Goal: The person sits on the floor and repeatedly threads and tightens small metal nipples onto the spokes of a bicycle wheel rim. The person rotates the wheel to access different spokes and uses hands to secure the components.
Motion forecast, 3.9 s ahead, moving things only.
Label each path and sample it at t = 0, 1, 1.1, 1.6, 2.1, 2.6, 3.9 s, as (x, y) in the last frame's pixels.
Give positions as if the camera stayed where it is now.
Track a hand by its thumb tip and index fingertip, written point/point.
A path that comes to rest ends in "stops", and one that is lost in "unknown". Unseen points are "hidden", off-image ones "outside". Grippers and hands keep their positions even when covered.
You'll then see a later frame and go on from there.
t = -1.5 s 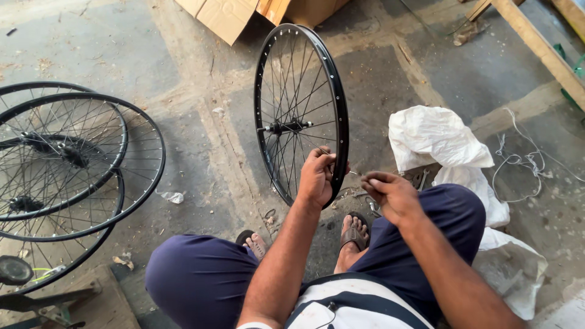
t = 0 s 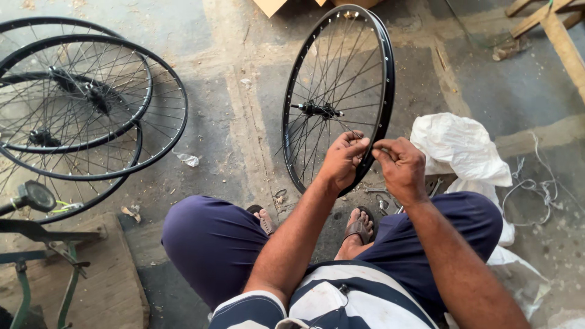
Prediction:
left hand: (364, 140)/(361, 133) (367, 139)/(364, 131) (369, 138)/(366, 131) (369, 144)/(366, 134) (367, 142)/(365, 133) (371, 138)/(367, 129) (293, 137)/(292, 133)
right hand: (376, 151)/(377, 146) (390, 132)/(401, 125) (390, 106)/(405, 102) (373, 95)/(382, 98) (371, 93)/(381, 95) (370, 91)/(380, 92) (351, 107)/(365, 101)

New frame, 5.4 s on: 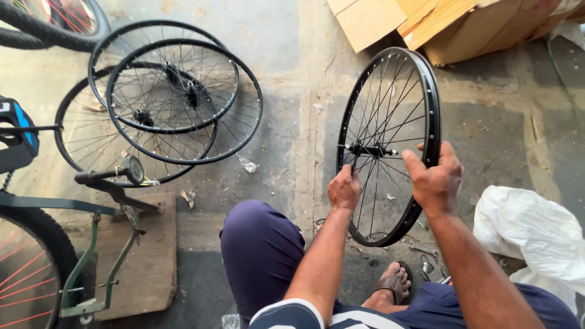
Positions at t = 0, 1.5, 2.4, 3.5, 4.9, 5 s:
black spoked bicycle wheel: (388, 148) (408, 135) (392, 147) (393, 150) stops
left hand: (356, 168)/(353, 164) (405, 195)/(399, 189) (413, 185)/(414, 187) (415, 187)/(414, 190) (409, 186)/(409, 187) (407, 185)/(407, 184)
right hand: (407, 152)/(423, 150) (448, 119)/(461, 131) (437, 257)/(430, 248) (448, 242)/(445, 237) (419, 203)/(422, 198) (418, 203)/(421, 199)

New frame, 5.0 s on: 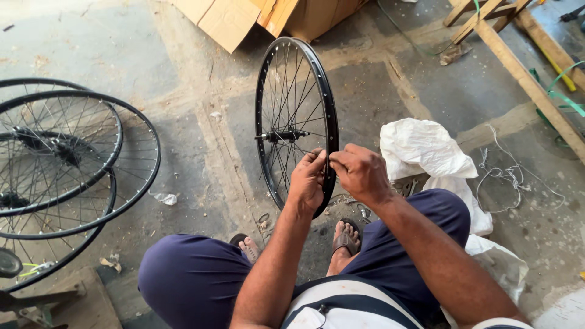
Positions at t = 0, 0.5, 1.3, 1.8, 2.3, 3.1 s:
black spoked bicycle wheel: (295, 129) (299, 138) (307, 134) (304, 133) (305, 133) (301, 134)
left hand: (322, 152)/(322, 151) (325, 152)/(327, 152) (346, 163)/(346, 160) (346, 160)/(345, 160) (344, 159)/(344, 161) (234, 250)/(229, 231)
right hand: (332, 162)/(333, 158) (317, 119)/(332, 120) (333, 119)/(341, 115) (328, 118)/(337, 115) (328, 118)/(337, 115) (319, 117)/(331, 118)

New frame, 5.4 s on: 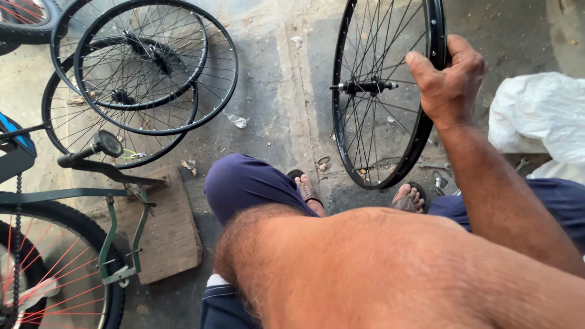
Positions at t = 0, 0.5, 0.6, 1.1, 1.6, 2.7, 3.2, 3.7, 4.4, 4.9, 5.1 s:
black spoked bicycle wheel: (388, 82) (388, 84) (389, 82) (384, 78) (384, 79) (384, 92) (385, 91) (382, 90) (385, 90) (388, 83) (390, 99)
right hand: (418, 59)/(428, 66) (420, 62)/(435, 72) (420, 61)/(435, 72) (409, 53)/(428, 65) (414, 42)/(429, 56) (462, 180)/(457, 174) (461, 175)/(453, 170) (457, 175)/(457, 170) (448, 152)/(445, 146) (455, 150)/(451, 137) (466, 162)/(465, 156)

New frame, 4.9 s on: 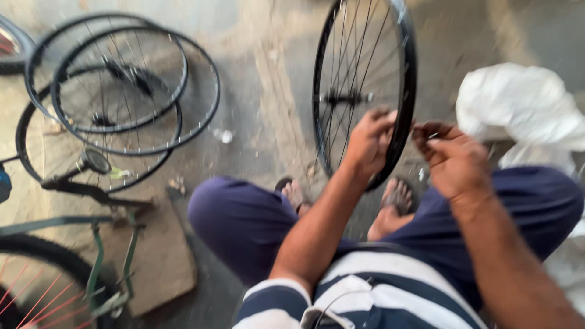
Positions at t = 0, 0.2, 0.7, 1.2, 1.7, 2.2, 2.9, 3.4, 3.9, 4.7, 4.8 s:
black spoked bicycle wheel: (364, 87) (368, 100) (362, 89) (363, 94) (364, 112) (358, 132) (363, 122) (354, 107) (359, 107) (371, 89) (366, 91)
left hand: (389, 119)/(391, 109) (392, 114)/(392, 110) (388, 119)/(388, 111) (390, 120)/(387, 113) (384, 121)/(385, 111) (383, 126)/(384, 120) (367, 132)/(362, 120) (363, 129)/(361, 120) (376, 133)/(373, 123) (402, 110)/(401, 99) (399, 107)/(396, 98)
right hand: (433, 140)/(427, 129) (445, 151)/(443, 145) (430, 147)/(426, 140) (406, 130)/(407, 121) (406, 131)/(408, 124) (403, 137)/(409, 139) (463, 130)/(464, 142) (448, 106)/(445, 112) unknown

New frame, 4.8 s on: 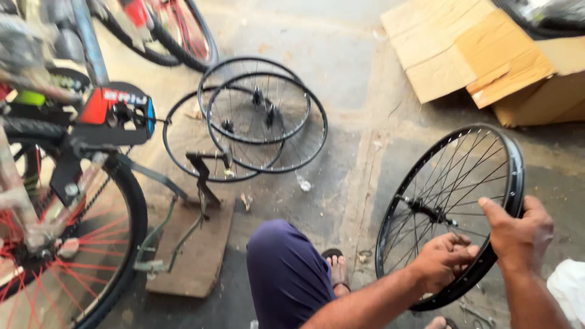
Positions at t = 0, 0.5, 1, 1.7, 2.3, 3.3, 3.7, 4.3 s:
black spoked bicycle wheel: (449, 216) (444, 215) (445, 210) (432, 206) (431, 207) (446, 206) (438, 207) (434, 207)
left hand: (478, 248)/(476, 238) (468, 245)/(465, 235) (404, 213)/(397, 208) (414, 213)/(412, 217) (413, 218)/(412, 228) (461, 244)/(461, 244) (460, 234)/(461, 236) (458, 228)/(456, 231)
right hand: (487, 202)/(503, 218) (479, 197)/(493, 212) (474, 195)/(491, 208) (457, 176)/(474, 187) (460, 180)/(473, 186) (467, 290)/(465, 277) (474, 291)/(462, 276) (479, 261)/(473, 267)

